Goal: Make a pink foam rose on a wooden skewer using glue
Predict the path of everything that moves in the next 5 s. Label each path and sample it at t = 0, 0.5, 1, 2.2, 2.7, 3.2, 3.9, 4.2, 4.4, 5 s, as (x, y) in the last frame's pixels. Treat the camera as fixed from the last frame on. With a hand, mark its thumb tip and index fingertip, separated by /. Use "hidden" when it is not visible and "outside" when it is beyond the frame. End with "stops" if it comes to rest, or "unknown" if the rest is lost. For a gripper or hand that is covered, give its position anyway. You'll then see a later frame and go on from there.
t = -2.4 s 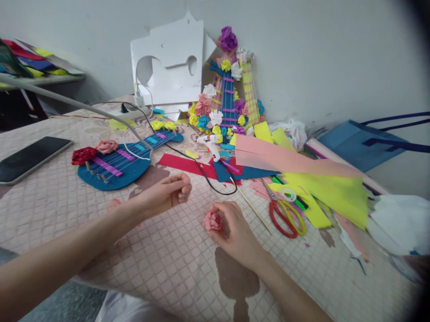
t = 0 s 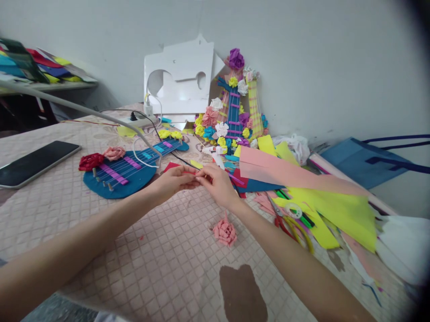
left hand: (199, 177)/(197, 173) (198, 179)/(200, 175) (190, 176)/(191, 172) (204, 182)/(203, 187) (207, 182)/(200, 186) (206, 174)/(201, 179) (208, 183)/(203, 186) (206, 181)/(202, 183) (205, 183)/(201, 182) (201, 175)/(195, 181)
right hand: (199, 177)/(198, 181) (200, 174)/(203, 178) (212, 167)/(217, 179) (209, 174)/(208, 183) (205, 172)/(201, 179) (232, 155)/(214, 162) (235, 157)/(220, 160) (241, 158)/(240, 155) (205, 182)/(201, 174) (204, 175)/(200, 170)

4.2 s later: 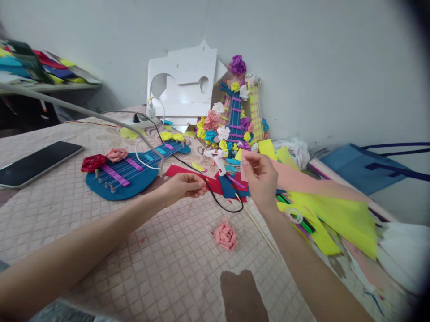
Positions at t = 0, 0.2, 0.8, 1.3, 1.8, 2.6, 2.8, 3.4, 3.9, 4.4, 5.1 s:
left hand: (208, 184)/(204, 186) (207, 186)/(203, 185) (203, 178)/(197, 184) (200, 185)/(201, 177) (197, 179)/(203, 174) (185, 180)/(187, 182) (185, 179)/(186, 180) (182, 181)/(179, 185) (188, 184)/(188, 186) (198, 185)/(197, 186) (244, 206)/(237, 212)
right hand: (243, 162)/(242, 159) (207, 185)/(203, 177) (206, 179)/(202, 173) (200, 185)/(197, 177) (197, 180)/(195, 184) (208, 121)/(204, 123) (200, 127)/(194, 127) (197, 129)/(196, 129) (242, 194)/(246, 201) (257, 208)/(249, 211) (258, 213)/(251, 204)

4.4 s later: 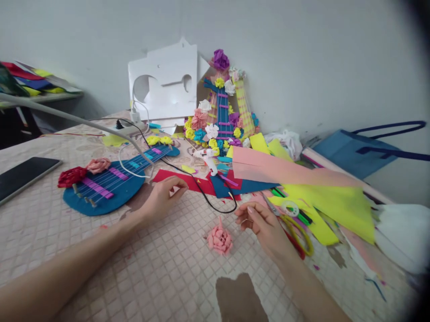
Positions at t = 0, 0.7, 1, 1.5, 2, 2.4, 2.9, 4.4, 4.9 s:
pink foam rose: (220, 240) (220, 240) (220, 240) (220, 240) (214, 230) (220, 231) (225, 232) stops
wooden skewer: (250, 225) (250, 225) (250, 225) (250, 225) (250, 225) (250, 225) (249, 217) (245, 230) (244, 262)
left hand: (186, 189)/(187, 190) (235, 207)/(228, 214) (212, 208)/(214, 207) (220, 220)/(220, 223) (202, 218)/(210, 219) (210, 232)/(217, 230) (206, 249)/(214, 242) (198, 232)/(214, 213) (216, 253)/(226, 249)
right hand: (249, 208)/(242, 211) (249, 213)/(241, 205) (239, 219)/(238, 225) (238, 223)/(237, 230) (217, 249)/(221, 245) (227, 237)/(230, 235) (251, 221)/(253, 220) (246, 233)/(248, 241) (243, 262)/(239, 266)

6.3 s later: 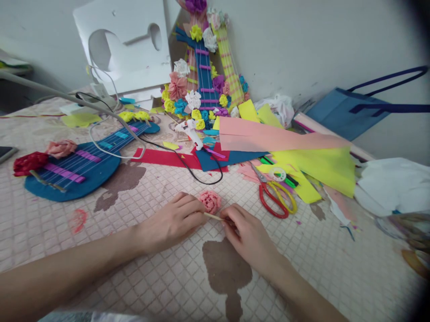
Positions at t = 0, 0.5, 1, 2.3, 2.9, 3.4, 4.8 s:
left hand: (201, 223)/(205, 225) (204, 223)/(203, 226) (205, 220)/(212, 220) (203, 221)/(211, 222) (203, 218)/(210, 219) (201, 220)/(210, 221) (198, 204)/(192, 206)
right hand: (227, 223)/(221, 225) (225, 224)/(220, 226) (218, 226)/(212, 223) (213, 222)/(212, 223) (217, 222)/(212, 220) (215, 222)/(211, 222) (221, 221)/(216, 223)

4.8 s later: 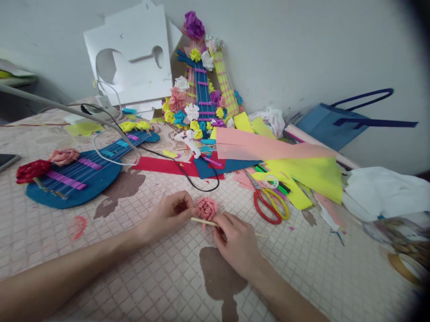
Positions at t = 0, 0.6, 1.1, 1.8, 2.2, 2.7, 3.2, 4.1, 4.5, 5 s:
left hand: (196, 210)/(191, 212) (194, 202)/(189, 204) (203, 226)/(202, 227) (206, 227)/(206, 228) (207, 227)/(205, 228) (202, 225)/(203, 228) (206, 226)/(204, 224) (205, 227)/(213, 222) (205, 225)/(211, 220) (205, 222)/(210, 222)

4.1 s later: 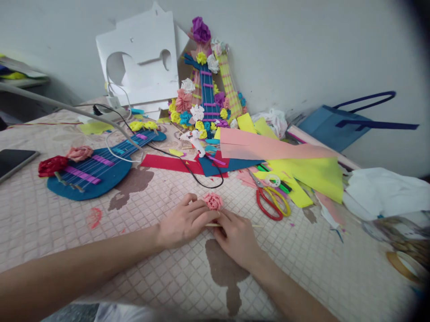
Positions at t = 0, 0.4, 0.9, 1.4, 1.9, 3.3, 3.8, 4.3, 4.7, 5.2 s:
left hand: (210, 220)/(218, 216) (210, 219)/(216, 214) (210, 216)/(216, 215) (212, 217)/(216, 212) (207, 216)/(214, 208) (205, 218)/(209, 219) (204, 220)/(210, 220) (206, 220)/(211, 220) (206, 221)/(208, 223) (205, 221)/(206, 223)

